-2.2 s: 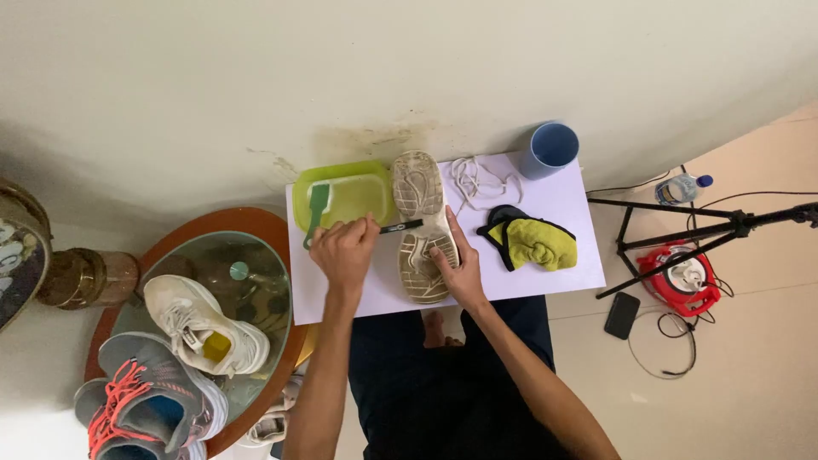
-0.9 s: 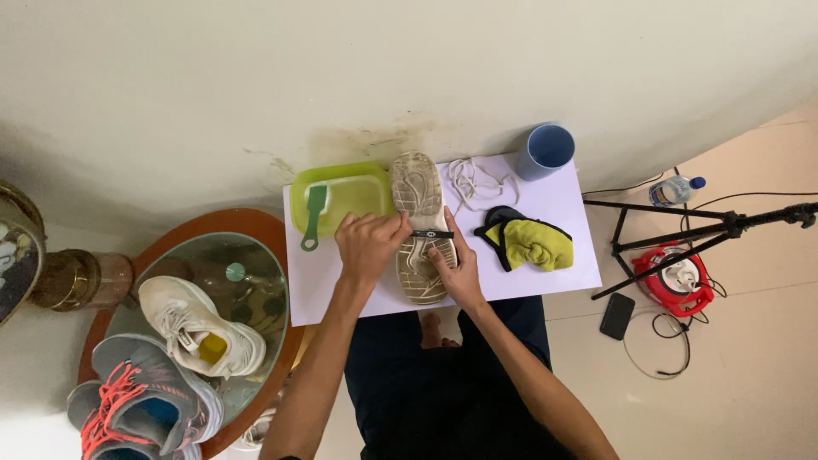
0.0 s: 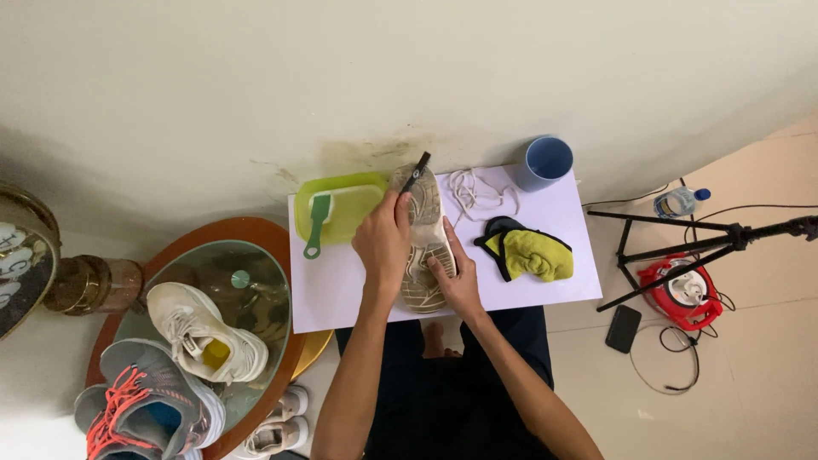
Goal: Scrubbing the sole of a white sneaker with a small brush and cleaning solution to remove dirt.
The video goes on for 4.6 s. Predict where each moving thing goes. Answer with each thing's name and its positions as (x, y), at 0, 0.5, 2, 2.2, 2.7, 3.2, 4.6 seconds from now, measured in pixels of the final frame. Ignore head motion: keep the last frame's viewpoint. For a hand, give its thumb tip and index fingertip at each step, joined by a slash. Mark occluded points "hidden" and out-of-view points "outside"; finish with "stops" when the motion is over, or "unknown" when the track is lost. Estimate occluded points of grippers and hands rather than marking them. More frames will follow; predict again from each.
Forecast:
black toothbrush: (413, 178) (413, 171) (418, 185) (378, 193) (379, 199) (383, 201) (418, 223)
left hand: (407, 196)/(403, 209) (409, 186)/(400, 200) (404, 175)/(391, 199) (366, 185)/(355, 209) (372, 191)/(354, 216) (375, 194)/(360, 213) (413, 217)/(394, 231)

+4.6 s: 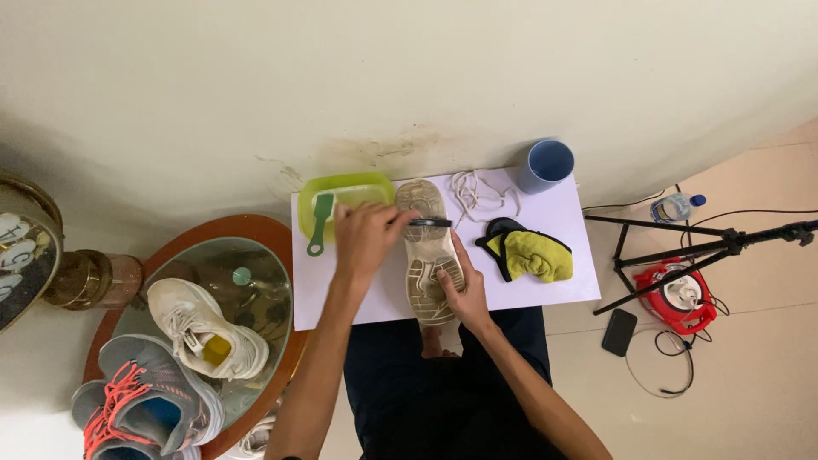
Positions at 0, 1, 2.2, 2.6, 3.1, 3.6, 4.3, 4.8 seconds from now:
black toothbrush: (423, 222) (397, 241) (393, 228) (397, 221) (397, 206) (413, 222) (381, 213) (402, 237)
left hand: (418, 217)/(399, 230) (389, 240)/(371, 255) (382, 226)/(368, 240) (385, 220)/(370, 232) (390, 204)/(373, 220) (405, 218)/(383, 232) (366, 217)/(358, 228) (388, 236)/(376, 246)

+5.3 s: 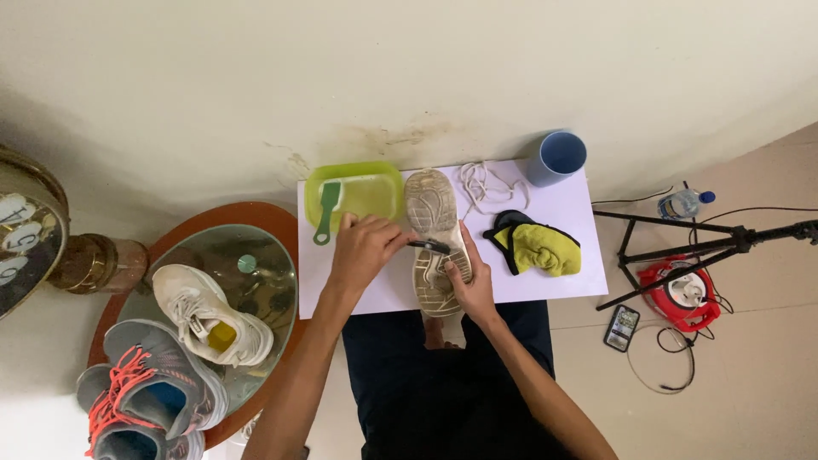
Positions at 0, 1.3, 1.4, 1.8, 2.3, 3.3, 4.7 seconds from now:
black toothbrush: (424, 244) (420, 231) (425, 232) (385, 222) (369, 200) (414, 215) (418, 235)
left hand: (416, 233)/(395, 246) (410, 224)/(395, 238) (414, 224)/(399, 240) (368, 220)/(363, 234) (352, 221)/(354, 206) (403, 233)/(409, 233) (407, 258)/(420, 262)

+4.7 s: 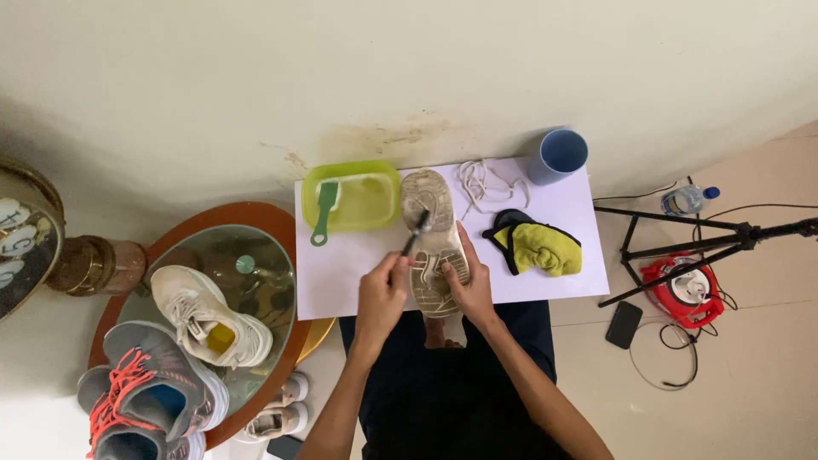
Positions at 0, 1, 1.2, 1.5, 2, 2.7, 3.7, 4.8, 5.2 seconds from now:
black toothbrush: (414, 236) (417, 244) (404, 203) (416, 248) (408, 219) (424, 263) (419, 192) (436, 194) (440, 240)
left hand: (403, 260)/(417, 264) (406, 269)/(411, 273) (400, 225)/(407, 235) (412, 272)/(419, 284) (407, 245)/(415, 259) (426, 281)/(437, 298) (415, 217)/(424, 233) (437, 225)/(445, 236) (442, 263)/(451, 274)

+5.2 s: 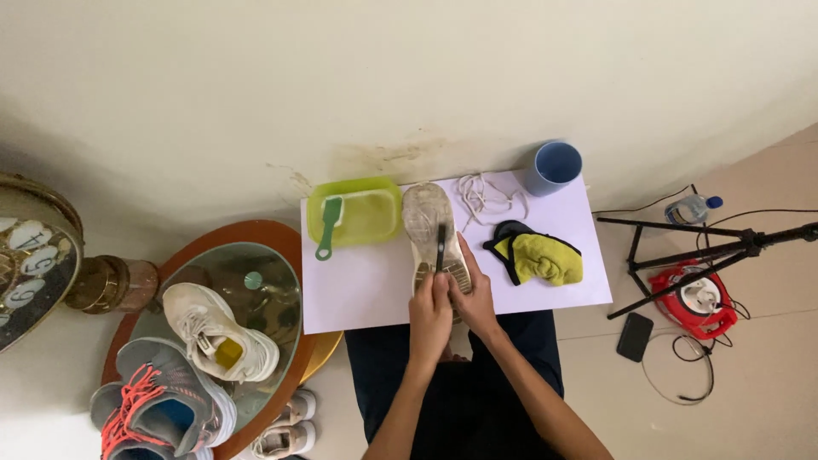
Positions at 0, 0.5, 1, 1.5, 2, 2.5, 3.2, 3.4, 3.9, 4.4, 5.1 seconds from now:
black toothbrush: (440, 250) (440, 258) (442, 259) (445, 268) (417, 195) (409, 199) (404, 195) (398, 221) (395, 210) (410, 191) (426, 194)
left hand: (442, 273)/(452, 283) (438, 281)/(449, 290) (437, 282)/(446, 287) (439, 288)/(449, 311) (417, 222)/(424, 236) (399, 221)/(402, 206) (396, 219)/(401, 203) (391, 250)/(396, 232) (392, 236)/(396, 218) (403, 215)/(406, 200) (421, 220)/(428, 201)

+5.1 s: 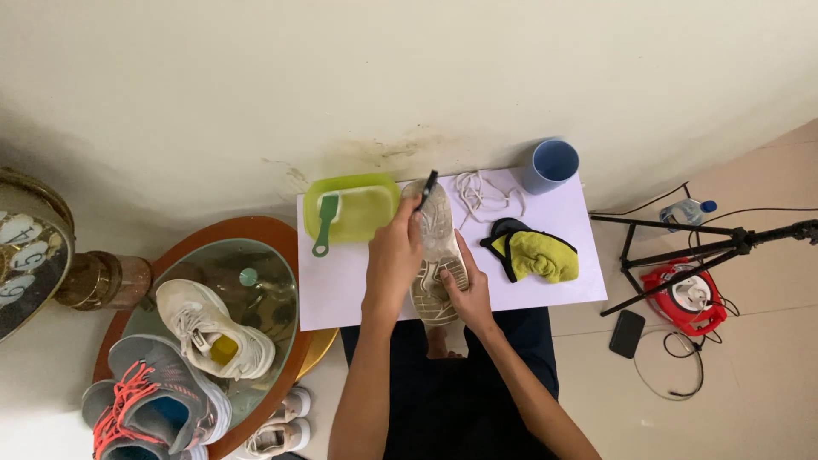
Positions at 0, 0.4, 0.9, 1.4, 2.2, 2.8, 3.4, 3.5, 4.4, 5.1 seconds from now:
black toothbrush: (426, 192) (422, 190) (431, 248) (428, 209) (415, 208) (420, 225) (429, 284) (430, 270) (426, 261) (423, 264)
left hand: (421, 218)/(427, 198) (412, 216)/(418, 201) (425, 281)/(432, 255) (420, 236)/(424, 214) (411, 233)/(414, 210) (416, 251)/(417, 227) (426, 306)/(430, 287) (426, 295)/(426, 271) (420, 284)/(425, 262) (417, 286)/(418, 263)

